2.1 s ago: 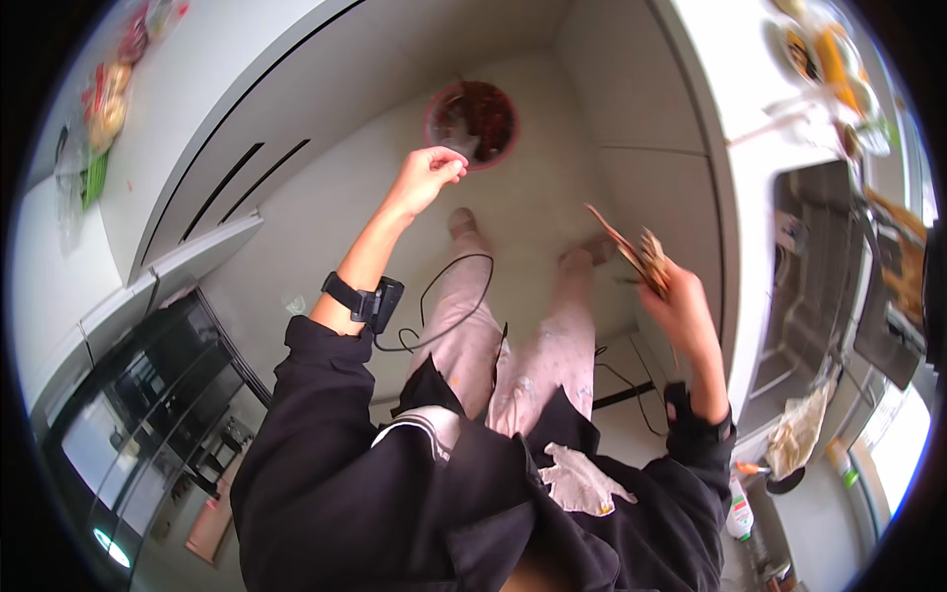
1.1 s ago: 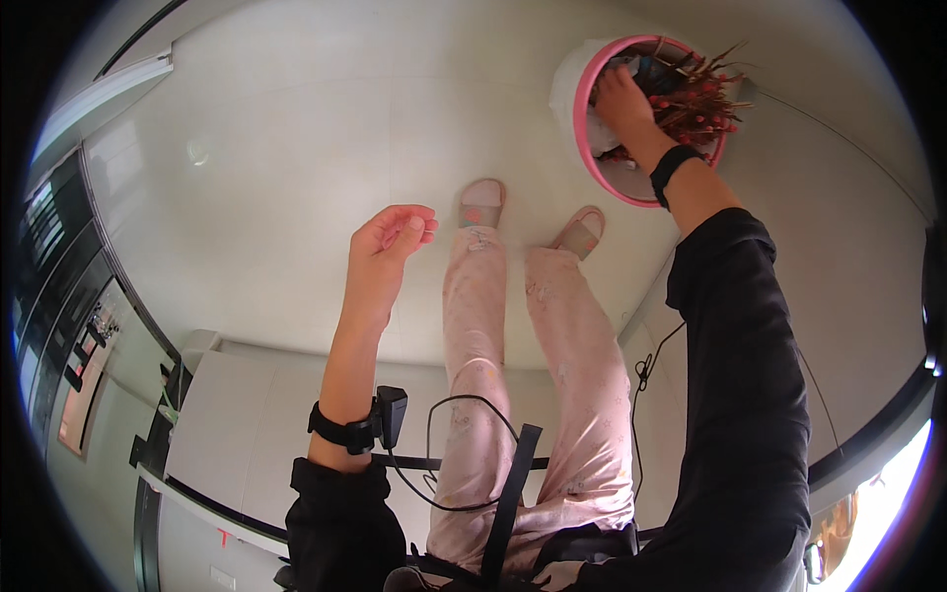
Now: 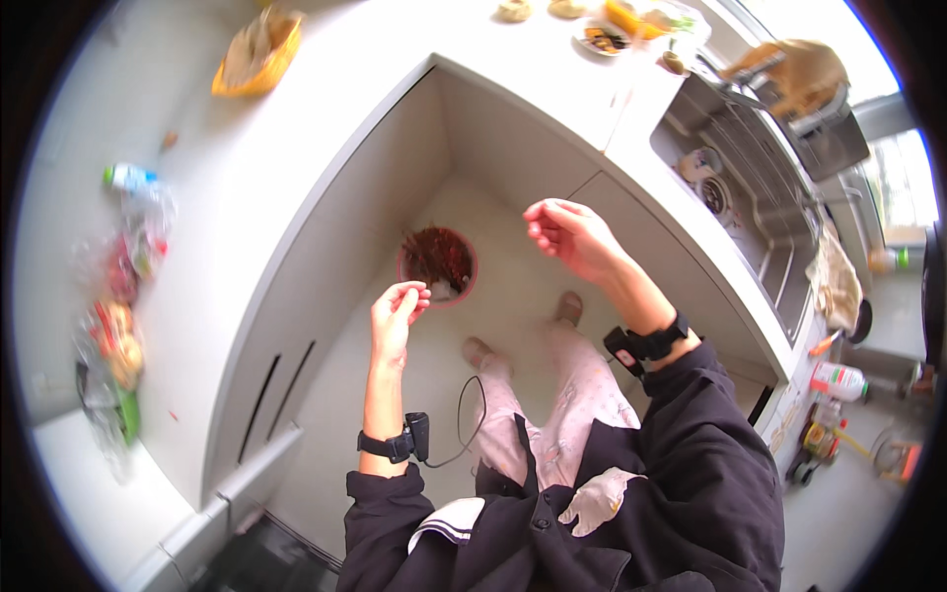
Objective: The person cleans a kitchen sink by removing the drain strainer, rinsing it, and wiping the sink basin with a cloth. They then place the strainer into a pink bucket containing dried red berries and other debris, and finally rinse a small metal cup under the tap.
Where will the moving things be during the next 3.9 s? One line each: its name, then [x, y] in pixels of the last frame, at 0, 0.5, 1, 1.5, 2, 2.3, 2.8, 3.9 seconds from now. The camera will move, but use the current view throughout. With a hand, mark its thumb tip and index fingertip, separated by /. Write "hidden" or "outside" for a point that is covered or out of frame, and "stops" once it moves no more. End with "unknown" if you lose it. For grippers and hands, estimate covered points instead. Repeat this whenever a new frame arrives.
chrome pull-out faucet sprayer: hidden [810, 128] [810, 128] [810, 128] [811, 125] [806, 126] hidden [831, 197]
small metal cup: [698, 164] [698, 164] [698, 164] [679, 173] [711, 163] stops
gray mesh scrubbing cloth: hidden hidden hidden [753, 283] [753, 283] [753, 283] [753, 283] [734, 292]
chrome faucet lever: hidden hidden hidden hidden hidden [736, 84] [720, 106] hidden
left hand: [413, 288]/[422, 285] [662, 197]/[661, 199] [722, 162]/[717, 167] [722, 145]/[715, 150] [724, 108]/[724, 110] [726, 104]/[724, 103] [716, 107]/[722, 98] [722, 292]/[716, 286]
right hand: [545, 205]/[531, 219] [772, 247]/[767, 243] [718, 194]/[725, 176] [681, 183]/[700, 170] [789, 152]/[791, 135] [783, 114]/[793, 114] [807, 174]/[813, 164] [809, 202]/[809, 191]

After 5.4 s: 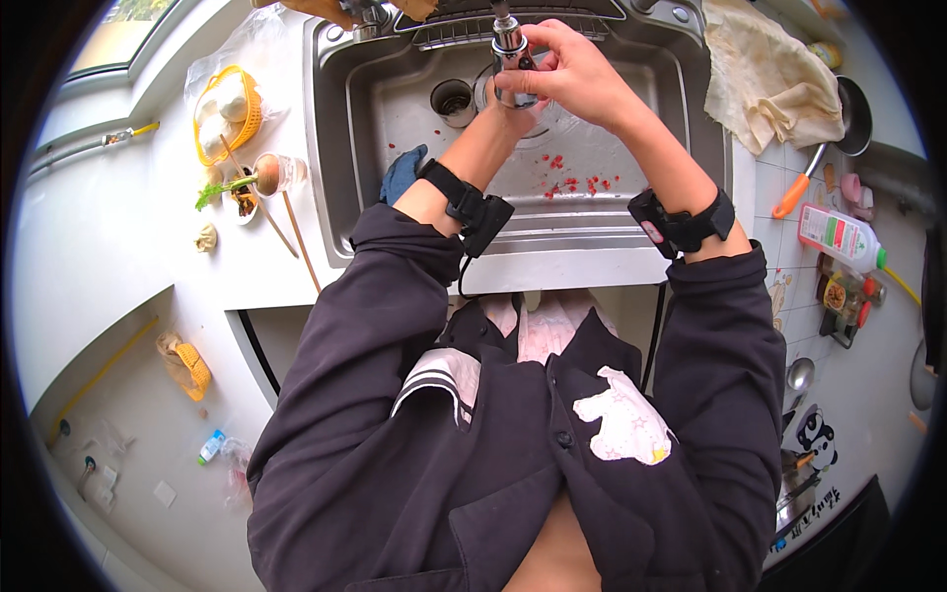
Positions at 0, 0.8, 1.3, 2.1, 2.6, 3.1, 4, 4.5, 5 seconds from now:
chrome pull-out faucet sprayer: [512, 62] [632, 102] [538, 126] [476, 149] [410, 135] [375, 105] [356, 132] [359, 88] [408, 66]
small metal cup: [453, 102] [453, 102] [457, 101] [431, 79] [377, 98] [346, 107] [326, 107] [329, 121] [365, 115]
gray mesh scrubbing cloth: hidden [501, 119] [438, 161] [421, 129] [367, 144] [337, 154] [322, 163] [319, 179] [358, 178]
left hand: [505, 44]/[528, 45] [491, 94]/[487, 103] [455, 113]/[452, 92] [420, 84]/[413, 80] [353, 93]/[350, 95] [327, 92]/[318, 89] [313, 105]/[298, 103] [310, 125]/[299, 122] [357, 124]/[346, 120]
right hand: [497, 86]/[497, 53] [620, 123]/[621, 75] [523, 146]/[522, 93] [466, 171]/[476, 143] [396, 160]/[403, 125] [360, 117]/[373, 97] [342, 149]/[346, 119] [353, 104]/[352, 75] [411, 73]/[408, 52]

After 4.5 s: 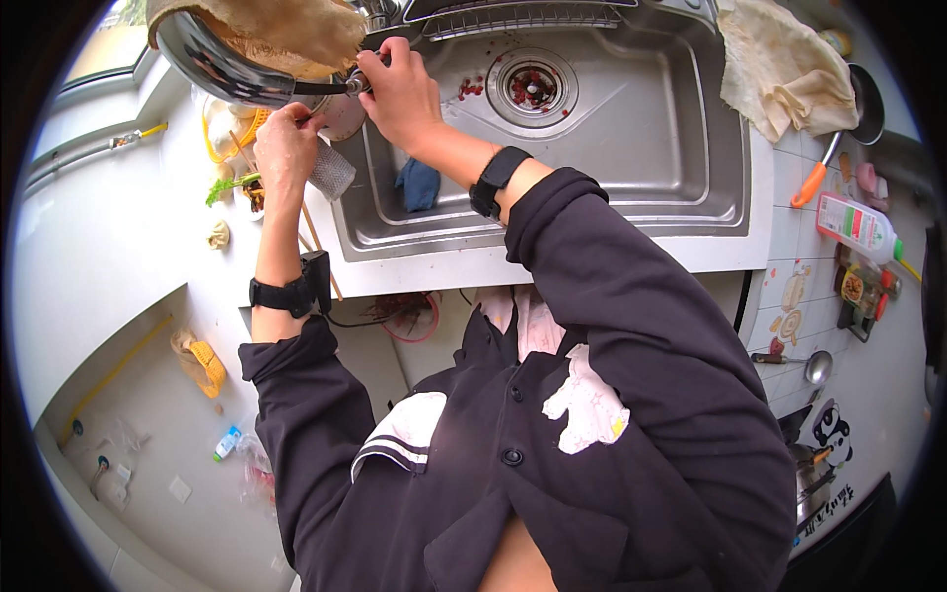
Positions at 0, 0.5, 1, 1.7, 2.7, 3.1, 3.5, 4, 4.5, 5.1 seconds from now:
chrome pull-out faucet sprayer: [370, 80] [420, 56] outside [669, 52] [609, 54] [590, 24] [529, 19] [472, 60] [443, 114] [407, 133]
small metal cup: [340, 114] [378, 106] [426, 103] [443, 120] [419, 124] [412, 123] [392, 128] [381, 137] [376, 136] [368, 146]
gray mesh scrubbing cloth: [331, 172] [372, 170] [419, 169] [435, 184] [417, 188] [411, 189] [397, 193] [389, 198] [383, 196] [377, 203]
left hand: [321, 118]/[309, 115] [368, 116]/[357, 112] [420, 116]/[411, 109] [437, 133]/[429, 126] [413, 136]/[403, 130] [406, 134]/[399, 126] [391, 136]/[381, 131] [385, 143]/[375, 139] [379, 141]/[368, 136] [373, 149]/[361, 143]
right hand: [363, 95]/[362, 66] [422, 63]/[418, 41] [607, 7]/outside [659, 71]/[658, 45] [601, 73]/[601, 51] [582, 46]/[587, 23] [507, 27]/outside [465, 70]/[475, 60] [425, 132]/[442, 113] [391, 141]/[403, 137]

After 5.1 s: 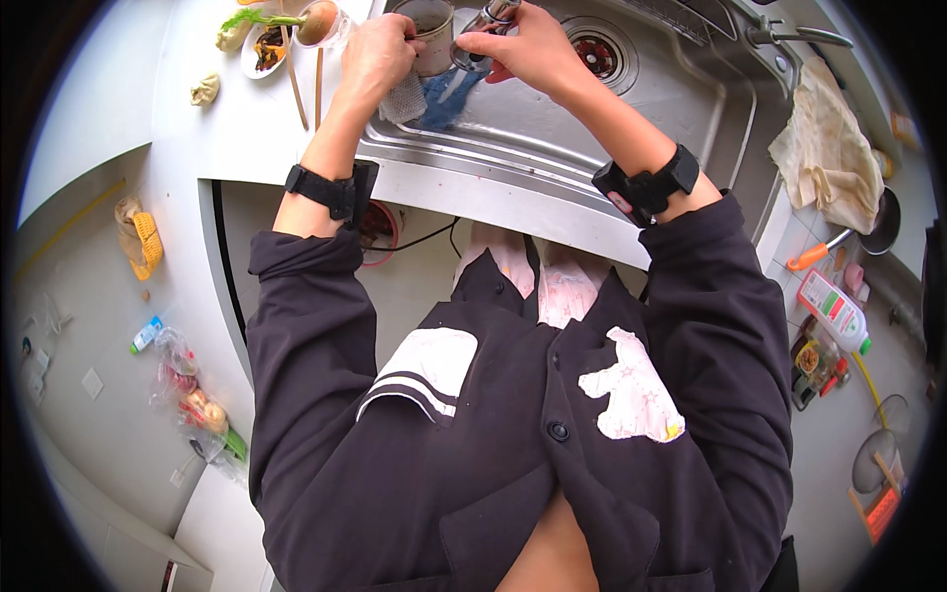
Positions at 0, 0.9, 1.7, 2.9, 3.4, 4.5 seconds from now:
chrome pull-out faucet sprayer: [481, 37] [560, 44] [619, 63] [609, 57] [573, 39] [630, 73]
small metal cup: [426, 36] [452, 30] [522, 51] [544, 26] stops
gray mesh scrubbing cloth: [402, 99] [422, 92] hidden [494, 52] stops
left hand: [422, 44]/[409, 35] [441, 37]/[432, 24] [506, 63]/[504, 57] [585, 194]/[561, 181] [584, 75]/[589, 86] [616, 122]/[618, 127]
right hand: [462, 37]/[472, 40] [539, 49]/[551, 40] [593, 68]/[610, 51] [588, 71]/[594, 55] [567, 37]/[572, 24] [617, 50]/[630, 48]

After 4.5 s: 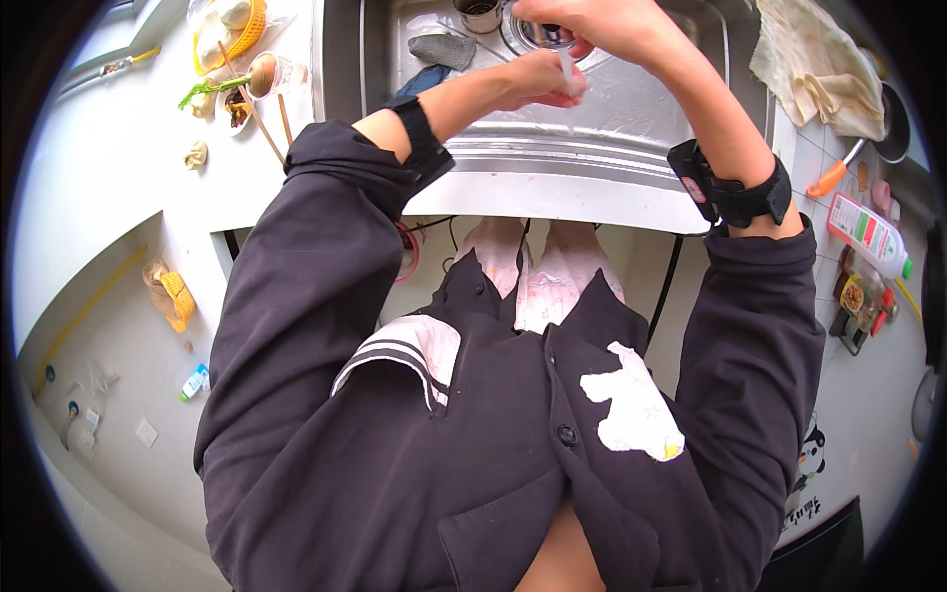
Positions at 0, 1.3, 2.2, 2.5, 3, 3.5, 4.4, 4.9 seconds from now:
chrome pull-out faucet sprayer: [547, 25] [542, 21] [486, 26] [433, 43] [577, 53] [546, 64] [638, 4] outside
left hand: [578, 83]/[583, 87] [486, 41]/[509, 55] [483, 54]/[474, 60] [448, 157]/[451, 140] [499, 140]/[504, 139] [499, 145]/[501, 145] outside outside
right hand: [523, 7]/[541, 1] [519, 0]/outside [458, 10]/outside [406, 40]/[427, 21] [549, 59]/[559, 38] [519, 84]/[528, 53] [625, 16]/outside outside

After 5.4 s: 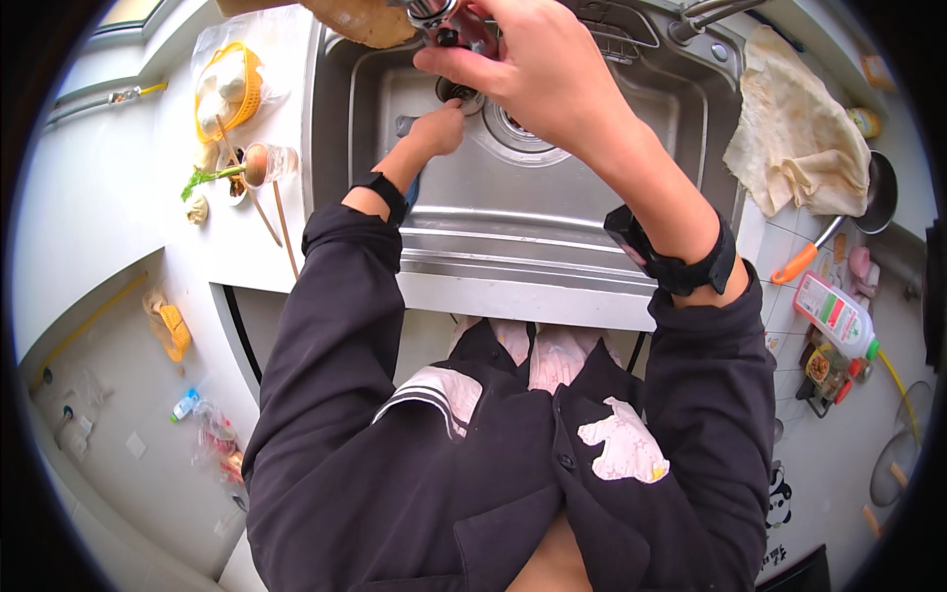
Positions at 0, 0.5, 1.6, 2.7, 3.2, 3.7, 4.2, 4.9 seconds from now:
chrome pull-out faucet sprayer: [456, 30] [381, 58] stops
small metal cup: [457, 93] [498, 115] [643, 113] stops
left hand: [462, 126]/[461, 122] [490, 185]/[478, 144] [509, 118]/[511, 93] [523, 110]/[530, 106] [531, 132]/[547, 102] [528, 125]/[546, 115] [520, 149]/[518, 143] [508, 141]/[511, 137]
right hand: [433, 55]/[459, 15] [589, 175]/[600, 150] [639, 131]/[654, 93] [653, 128]/[663, 108] [655, 130]/[664, 111] [659, 135]/[668, 116] [653, 139]/[661, 119] [643, 147]/[650, 128]

